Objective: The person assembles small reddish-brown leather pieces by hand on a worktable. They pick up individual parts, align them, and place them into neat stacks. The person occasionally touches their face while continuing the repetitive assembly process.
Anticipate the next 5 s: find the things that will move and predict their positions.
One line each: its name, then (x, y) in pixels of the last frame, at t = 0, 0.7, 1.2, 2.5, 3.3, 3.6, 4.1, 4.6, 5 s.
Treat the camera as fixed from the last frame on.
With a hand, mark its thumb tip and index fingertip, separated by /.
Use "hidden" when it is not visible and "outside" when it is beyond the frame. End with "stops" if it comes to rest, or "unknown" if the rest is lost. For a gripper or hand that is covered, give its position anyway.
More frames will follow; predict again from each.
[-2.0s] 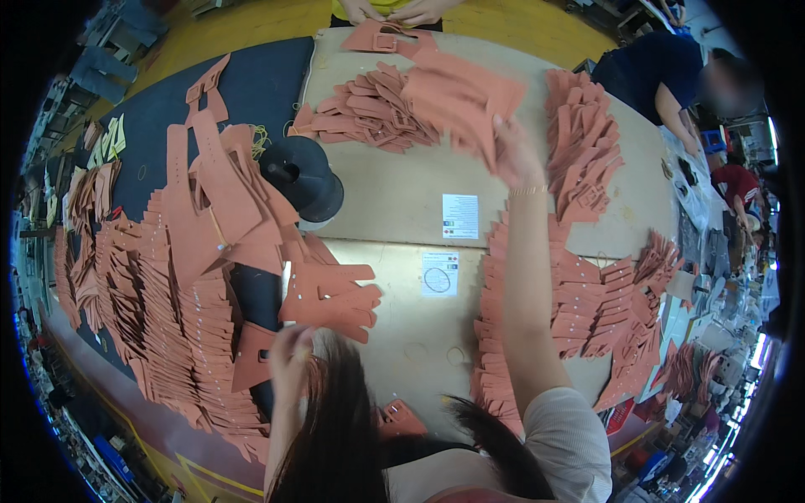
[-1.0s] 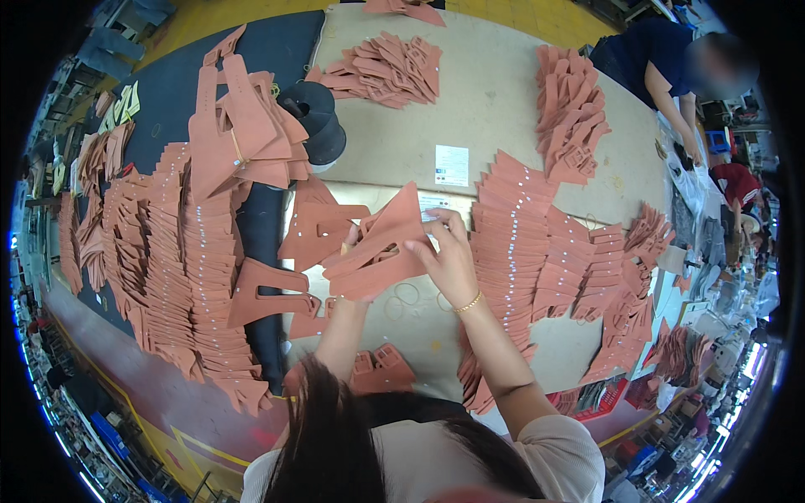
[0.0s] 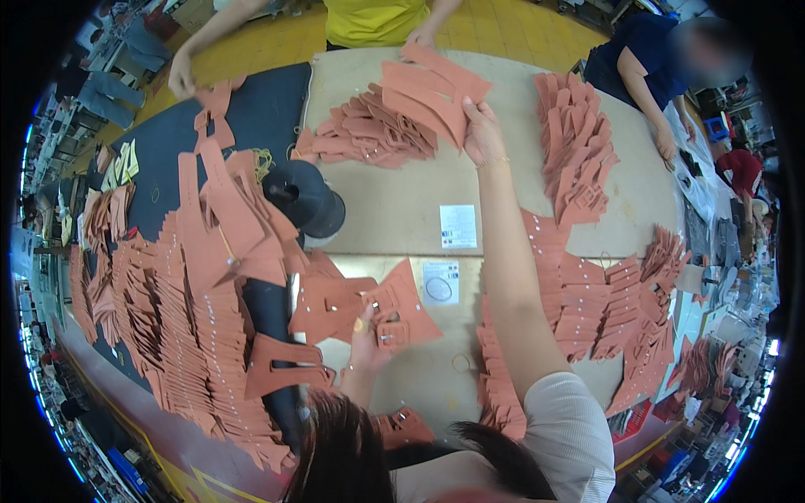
bunch of large slotted leather pieces: (431, 92) (408, 109) (408, 109) hidden hidden hidden hidden hidden hidden
bunch of small leather buckle pieces: (400, 309) (446, 172) (435, 115) hidden hidden hidden hidden hidden hidden
slotted reddish-brown leather piece: (279, 365) (279, 365) (268, 365) (351, 393) (414, 343) (403, 345) stops
slotted reddish-brown leather piece: (324, 306) (324, 306) (324, 306) (324, 306) (337, 300) (422, 380) (425, 334) (417, 293) (418, 258)
left hand: (363, 305)/(387, 301) (392, 225)/(407, 209) (316, 364)/(297, 348) (330, 410)/(325, 386) (340, 326)/(342, 314) (386, 379)/(398, 363) (316, 297)/(300, 288) (309, 297)/(306, 290) (296, 318)/(287, 302)
right hand: (461, 101)/(457, 95) (452, 165)/(442, 158) (447, 119)/(467, 102) (373, 369)/(370, 359) (424, 317)/(433, 284) (440, 367)/(437, 351) (439, 321)/(448, 306) (431, 283)/(433, 258) (406, 337)/(405, 316)

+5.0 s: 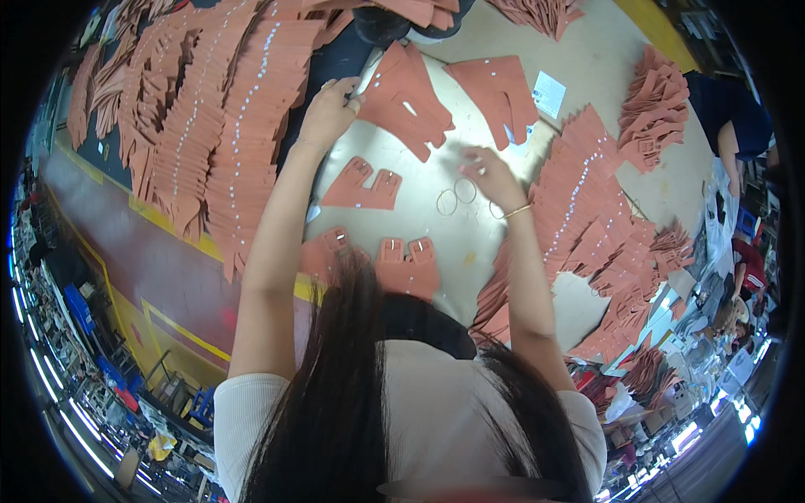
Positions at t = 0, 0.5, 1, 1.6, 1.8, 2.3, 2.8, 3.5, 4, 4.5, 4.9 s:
small leather piece with two buckles: (330, 255) (331, 264) (330, 251) (329, 251) (327, 258) (372, 256) (398, 246) stops
left hand: (359, 100)/(354, 83) (312, 245)/(308, 228) (309, 265)/(310, 263) (313, 260)/(312, 259) (312, 268)/(310, 262) (356, 264)/(362, 254) (368, 248)/(369, 246) (374, 252)/(374, 248) (375, 252)/(375, 249) (377, 249)/(376, 248) (380, 246)/(375, 245)
right hand: (461, 165)/(466, 146) (435, 252)/(444, 244) (434, 262)/(437, 260) (445, 251)/(434, 257) (435, 259)/(432, 259) (452, 247)/(429, 255) (456, 247)/(427, 256) (420, 271)/(423, 266) (402, 266)/(404, 259) (398, 260)/(400, 258) (397, 260)/(399, 257)

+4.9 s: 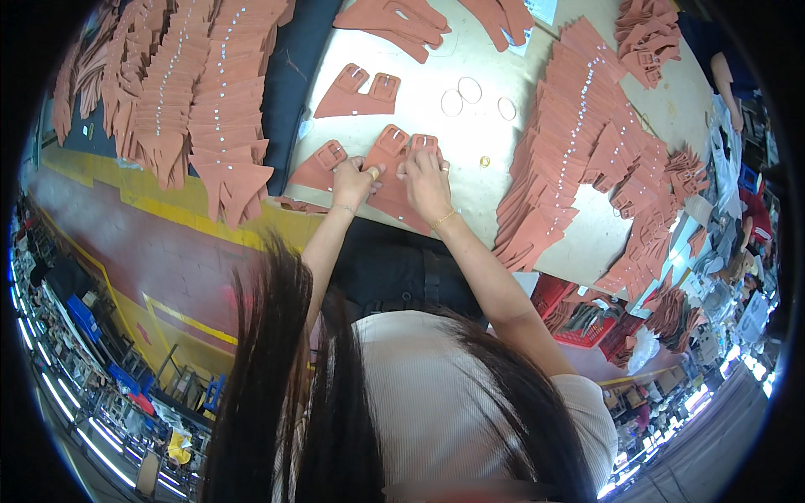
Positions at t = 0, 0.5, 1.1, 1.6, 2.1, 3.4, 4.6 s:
small leather piece with two buckles: (396, 156) (395, 155) (395, 157) (404, 160) (409, 166) (461, 95) (476, 61)
left hand: (382, 165)/(377, 167) (382, 166)/(378, 169) (384, 168)/(378, 172) (382, 164)/(376, 169) (382, 170)/(378, 173) (371, 26)/(372, 15) (374, 113)/(376, 102)
right hand: (402, 176)/(404, 174) (404, 179)/(408, 171) (401, 177)/(405, 174) (460, 154)/(462, 151) (448, 182)/(451, 179) (476, 47)/(479, 36) (399, 25)/(398, 19)

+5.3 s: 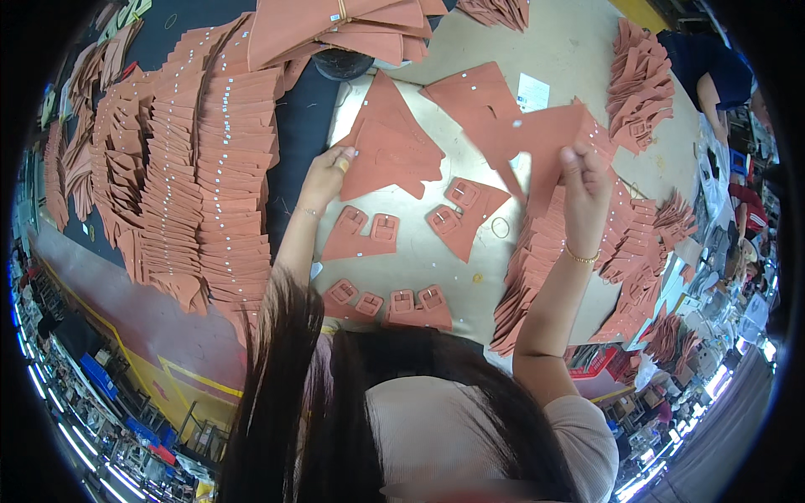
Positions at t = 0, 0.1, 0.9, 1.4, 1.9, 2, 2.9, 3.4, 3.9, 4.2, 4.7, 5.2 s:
slotted reddish-brown leather piece: (477, 103) (477, 103) (477, 103) (477, 103) (477, 103) (477, 103) (479, 104) (468, 134) (396, 178) (388, 179) (377, 181) (377, 181)
slotted reddish-brown leather piece: (548, 142) (503, 172) (386, 164) (389, 166) (414, 265) (417, 269) (407, 268) (411, 276) (415, 286) (405, 274) (397, 257) (400, 271)
slotted reddish-brown leather piece: (387, 156) (386, 153) (358, 143) (356, 161) (380, 261) (383, 265) (369, 266) (377, 274) (385, 282) (374, 272) (360, 258) (368, 271)
slotted reddish-brown leather piece: (384, 101) (384, 101) (384, 101) (384, 101) (384, 101) (384, 101) (384, 101) (384, 101) (384, 101) (384, 101) (384, 101) (346, 136)
left hand: (353, 148)/(356, 152) (342, 135)/(354, 150) (339, 131)/(354, 155) (368, 188)/(369, 161) (398, 285)/(403, 257) (404, 289)/(409, 263) (391, 284)/(395, 264) (394, 299)/(403, 278) (399, 309)/(405, 281) (392, 293)/(401, 267) (380, 281)/(390, 264) (387, 293)/(396, 271)
right hand: (563, 149)/(556, 140) (535, 163)/(527, 158) (415, 137)/(406, 135) (415, 148)/(411, 139) (430, 239)/(433, 229) (433, 242)/(435, 233) (483, 103)/(501, 93) (482, 161)/(489, 151) (400, 170)/(408, 161) (408, 164)/(417, 156) (417, 156)/(434, 138) (398, 178)/(393, 158)

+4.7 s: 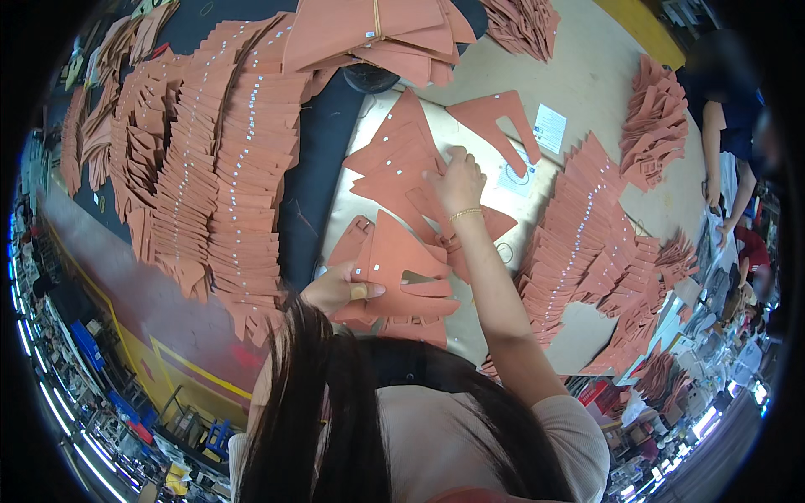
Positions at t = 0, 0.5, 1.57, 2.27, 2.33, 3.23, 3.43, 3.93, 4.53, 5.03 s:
slotted reddish-brown leather piece: (400, 187) (400, 187) (385, 167) stops
slotted reddish-brown leather piece: (401, 270) (403, 284) (411, 291) (420, 313) (419, 315) (433, 363) (427, 362) (416, 365) (409, 351) (402, 333)
slotted reddish-brown leather piece: (366, 267) (372, 280) (379, 288) (381, 308) (380, 310) (398, 352) (405, 358) (394, 358) (383, 343) (397, 335)
slotted reddish-brown leather piece: (400, 136) (373, 148) (379, 122) stops
left hand: (383, 292)/(394, 276) (388, 304)/(399, 283) (396, 312)/(408, 289) (401, 336)/(413, 311) (401, 337)/(414, 310) (419, 382)/(435, 351) (424, 388)/(439, 345) (405, 393)/(419, 366) (393, 366)/(403, 342) (382, 357)/(390, 319)
right hand: (431, 174)/(449, 158) (411, 194)/(408, 174) (355, 166)/(334, 159) (463, 246)/(460, 234) (472, 256)/(469, 243) (435, 365)/(437, 359) (414, 367)/(418, 362) (395, 380)/(401, 378) (404, 377)/(411, 374) (464, 288)/(465, 286)

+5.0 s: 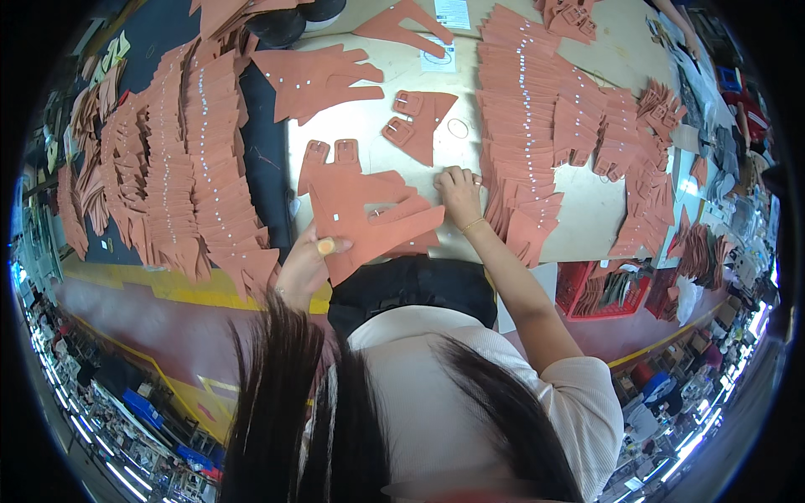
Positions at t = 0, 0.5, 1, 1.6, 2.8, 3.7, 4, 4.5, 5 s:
small leather piece with two buckles: (419, 122) (419, 122) (419, 122) (419, 122) (416, 123) (384, 125) (387, 110) (419, 66) outside
slotted reddish-brown leather piece: (365, 215) (406, 160) (411, 130) (411, 129) (340, 129) (393, 111) (387, 94) (443, 84) outside
slotted reddish-brown leather piece: (360, 219) (402, 164) (385, 125) (383, 124) (331, 132) (390, 114) (384, 97) (441, 88) outside
left hand: (349, 243)/(351, 208) (376, 179)/(381, 148) (388, 137)/(382, 127) (389, 135)/(386, 128) (312, 145)/(330, 129) (374, 140)/(383, 129) (380, 123)/(384, 114) (434, 121)/(428, 111) (386, 127)/(389, 112)
right hand: (440, 184)/(440, 182) (472, 140)/(462, 147) (454, 126)/(454, 122) (432, 111)/(438, 105) (424, 113)/(428, 97) (401, 134)/(411, 125) (435, 138)/(437, 134) (450, 80)/(443, 74) outside

